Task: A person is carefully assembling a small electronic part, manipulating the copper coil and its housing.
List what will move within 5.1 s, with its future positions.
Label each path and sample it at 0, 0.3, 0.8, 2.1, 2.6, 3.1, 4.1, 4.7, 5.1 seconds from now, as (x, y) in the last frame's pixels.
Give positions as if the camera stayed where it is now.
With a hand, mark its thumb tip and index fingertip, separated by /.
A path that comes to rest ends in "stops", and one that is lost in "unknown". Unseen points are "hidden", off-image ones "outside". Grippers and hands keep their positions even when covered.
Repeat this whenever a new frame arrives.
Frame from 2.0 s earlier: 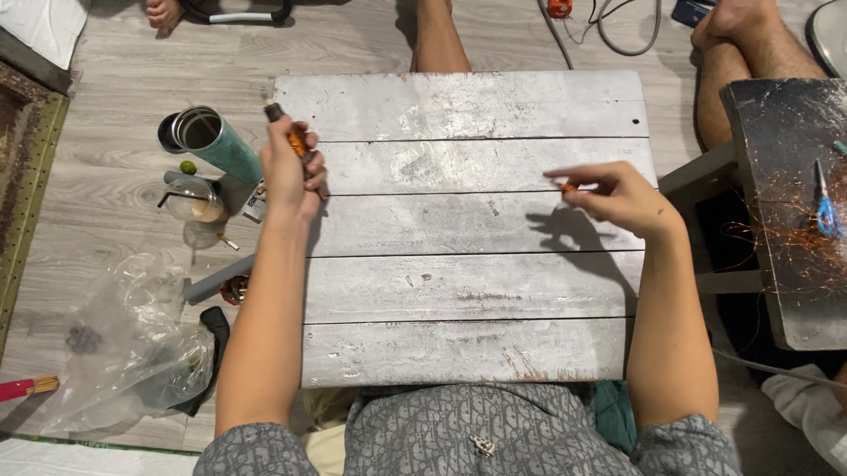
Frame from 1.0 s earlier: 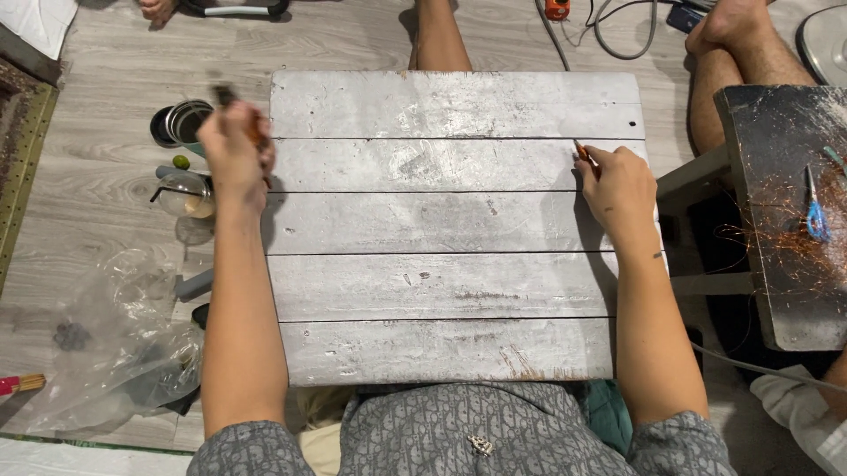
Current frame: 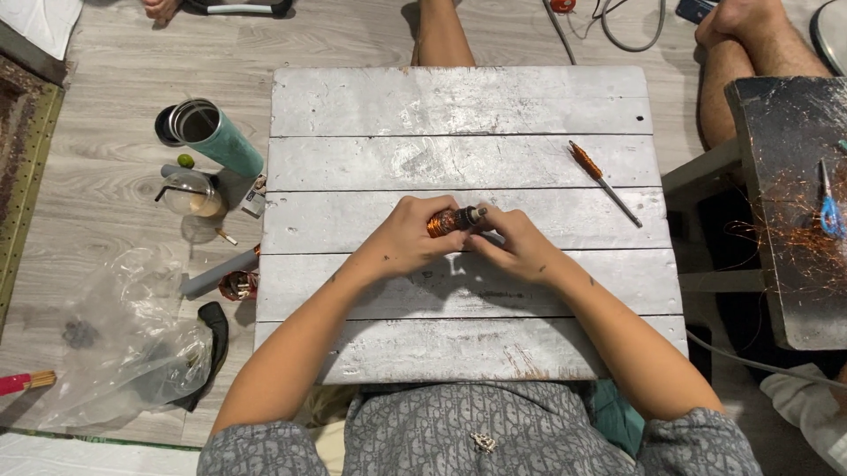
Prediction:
copper-wound motor armature: (441, 223) (440, 237) (448, 237) (435, 218) (454, 254) (462, 250) (461, 263) (441, 217) (440, 221)
left hand: (481, 233)/(454, 235) (471, 253)/(456, 251) (476, 249)/(452, 248) (455, 227)/(442, 221) (478, 272)/(471, 264) (466, 271)/(458, 249) (473, 284)/(474, 270) (462, 230)/(448, 225) (467, 235)/(450, 231)
right hand: (466, 237)/(465, 232) (481, 221)/(471, 228) (479, 232)/(480, 234) (477, 231)/(468, 229) (488, 220)/(484, 224) (492, 243)/(501, 250) (501, 210)/(491, 221) (482, 235)/(474, 239) (484, 230)/(484, 239)

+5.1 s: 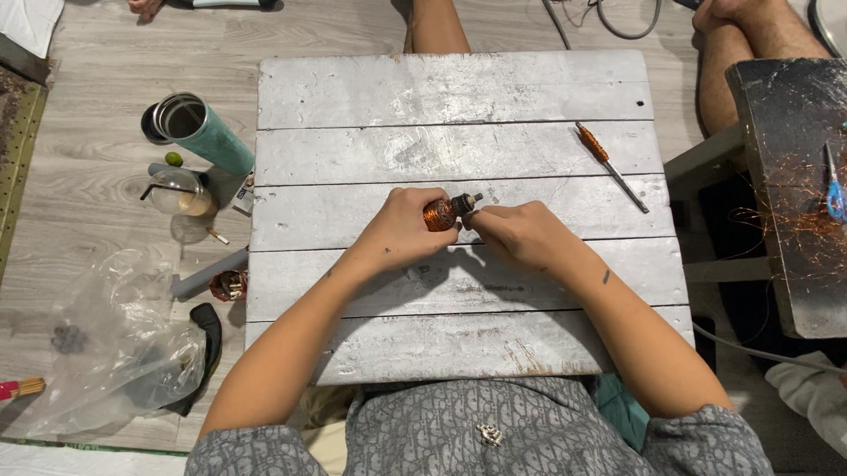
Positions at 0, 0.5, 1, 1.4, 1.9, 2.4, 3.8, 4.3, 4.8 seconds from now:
copper-wound motor armature: (434, 216) (435, 217) (440, 223) (440, 222) (441, 225) (446, 239) (435, 215) (440, 218) (437, 224)
left hand: (462, 229)/(445, 225) (462, 232)/(445, 227) (464, 238)/(449, 235) (464, 238)/(450, 233) (467, 243)/(453, 239) (466, 259)/(455, 255) (464, 235)/(458, 230) (452, 237)/(440, 228) (466, 243)/(460, 236)
right hand: (478, 223)/(479, 233) (480, 224)/(478, 232) (481, 226)/(481, 233) (480, 229)/(479, 233) (481, 229)/(483, 237) (490, 213)/(484, 222) (474, 213)/(476, 214) (473, 227)/(468, 229) (472, 217)/(468, 222)

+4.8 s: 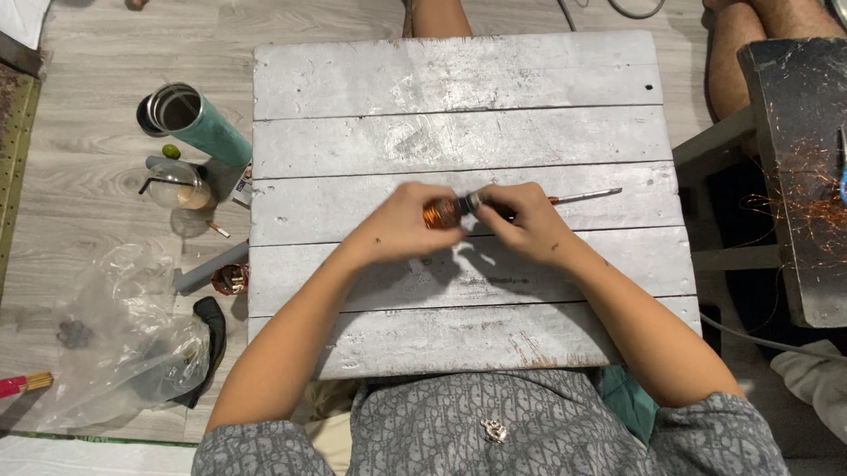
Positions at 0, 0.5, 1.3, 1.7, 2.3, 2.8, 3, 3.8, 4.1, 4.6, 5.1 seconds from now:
copper-wound motor armature: (437, 213) (444, 219) (397, 164) (349, 145) (244, 106) (328, 128) (394, 157) (453, 243) (436, 213) (442, 238) (440, 219)
thin metal rod wrapped with copper wire: (565, 200) (565, 200) (485, 197) (475, 174) (585, 109) (613, 123) (622, 127) stops
left hand: (467, 233)/(460, 225) (459, 237)/(445, 229) (422, 157)/(418, 175) (359, 111)/(369, 133) (225, 70)/(252, 87) (347, 105)/(347, 122) (432, 155)/(422, 168) (474, 261)/(459, 250) (461, 225)/(445, 223) (477, 265)/(471, 258) (461, 235)/(448, 233)
right hand: (473, 205)/(468, 211) (477, 218)/(477, 223) (497, 221)/(494, 182) (513, 191)/(511, 178) (634, 117)/(626, 112) (650, 133)/(653, 127) (520, 169)/(524, 108) (482, 224)/(484, 221) (476, 225)/(476, 219) (473, 217)/(470, 212) (469, 229)/(472, 228)

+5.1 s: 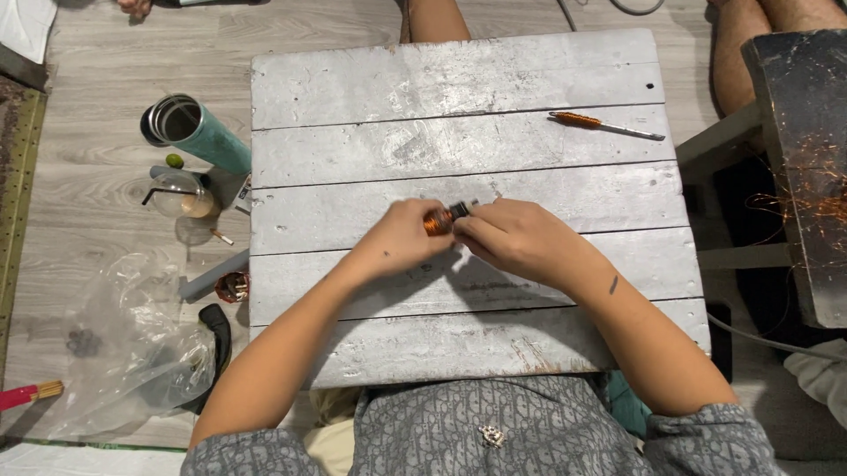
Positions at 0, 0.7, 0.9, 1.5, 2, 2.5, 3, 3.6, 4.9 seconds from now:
copper-wound motor armature: (434, 222) (446, 267) (437, 243) (434, 251) (421, 222) (439, 267) (419, 218) (441, 269) (419, 217)
left hand: (455, 238)/(442, 236) (462, 286)/(455, 273) (454, 262)/(440, 253) (454, 268)/(446, 260) (440, 239)/(424, 228) (453, 283)/(448, 273) (441, 226)/(423, 226) (456, 286)/(448, 275) (448, 220)/(428, 234)
right hand: (460, 232)/(463, 230) (464, 215)/(468, 213) (462, 224)/(465, 224) (465, 226)/(457, 227) (458, 242)/(459, 246) (468, 208)/(466, 213) (459, 242)/(460, 251) (465, 224)/(457, 228) (460, 230)/(457, 231)

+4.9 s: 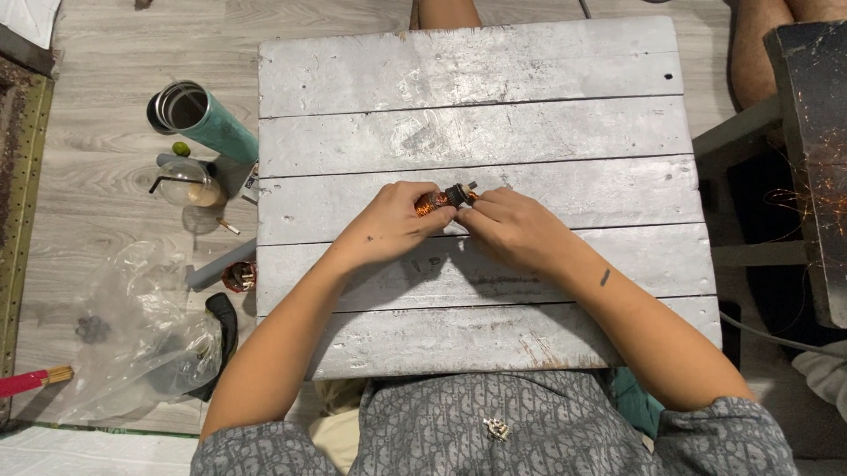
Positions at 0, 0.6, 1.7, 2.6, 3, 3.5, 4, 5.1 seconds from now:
copper-wound motor armature: (427, 205) (401, 172) (375, 153) (298, 124) (289, 125) (324, 131) (412, 183) (449, 256)
thin metal rod wrapped with copper wire: hidden (462, 222) (522, 152) (564, 144) (600, 112) (625, 94) (573, 161) (573, 161)
left hand: (458, 208)/(436, 223) (431, 172)/(425, 194) (376, 128)/(391, 141) (278, 96)/(301, 103) (272, 99)/(292, 107) (320, 102)/(335, 115) (425, 157)/(431, 173) (462, 278)/(464, 266)
right hand: (469, 219)/(466, 220) (465, 238)/(463, 192) (520, 152)/(519, 132) (556, 149)/(562, 141) (586, 111)/(591, 101) (620, 91)/(626, 100) (473, 179)/(478, 132) (473, 202)/(465, 196)

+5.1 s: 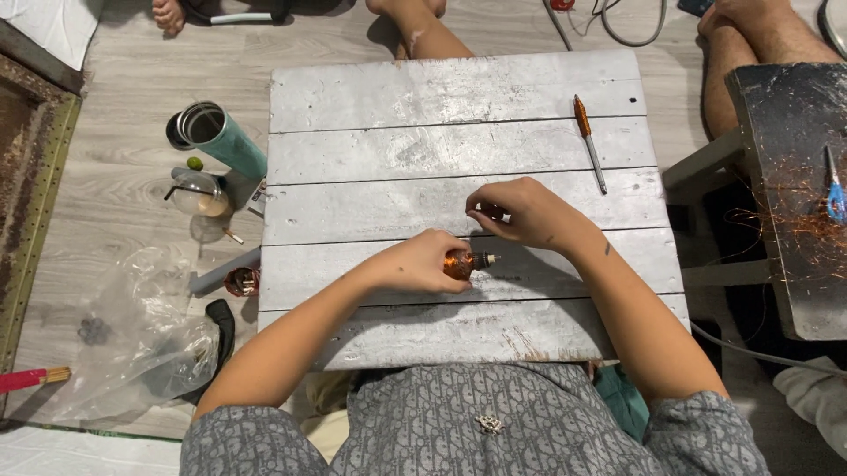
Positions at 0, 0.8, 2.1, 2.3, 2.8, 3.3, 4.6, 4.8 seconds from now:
copper-wound motor armature: (453, 264) (446, 279) (422, 191) (443, 235) (422, 188) (449, 227) (453, 271) (445, 249)
left hand: (465, 285)/(467, 275) (441, 299)/(445, 281) (440, 210)/(435, 201) (452, 257)/(453, 243) (432, 203)/(424, 190) (446, 238)/(444, 225) (450, 290)/(445, 268) (446, 270)/(437, 249)
right hand: (477, 214)/(470, 208) (465, 219)/(464, 221) (462, 210)/(454, 210) (476, 192)/(472, 196) (463, 212)/(455, 208) (482, 185)/(483, 186) (473, 229)/(479, 238) (473, 241)/(472, 245)

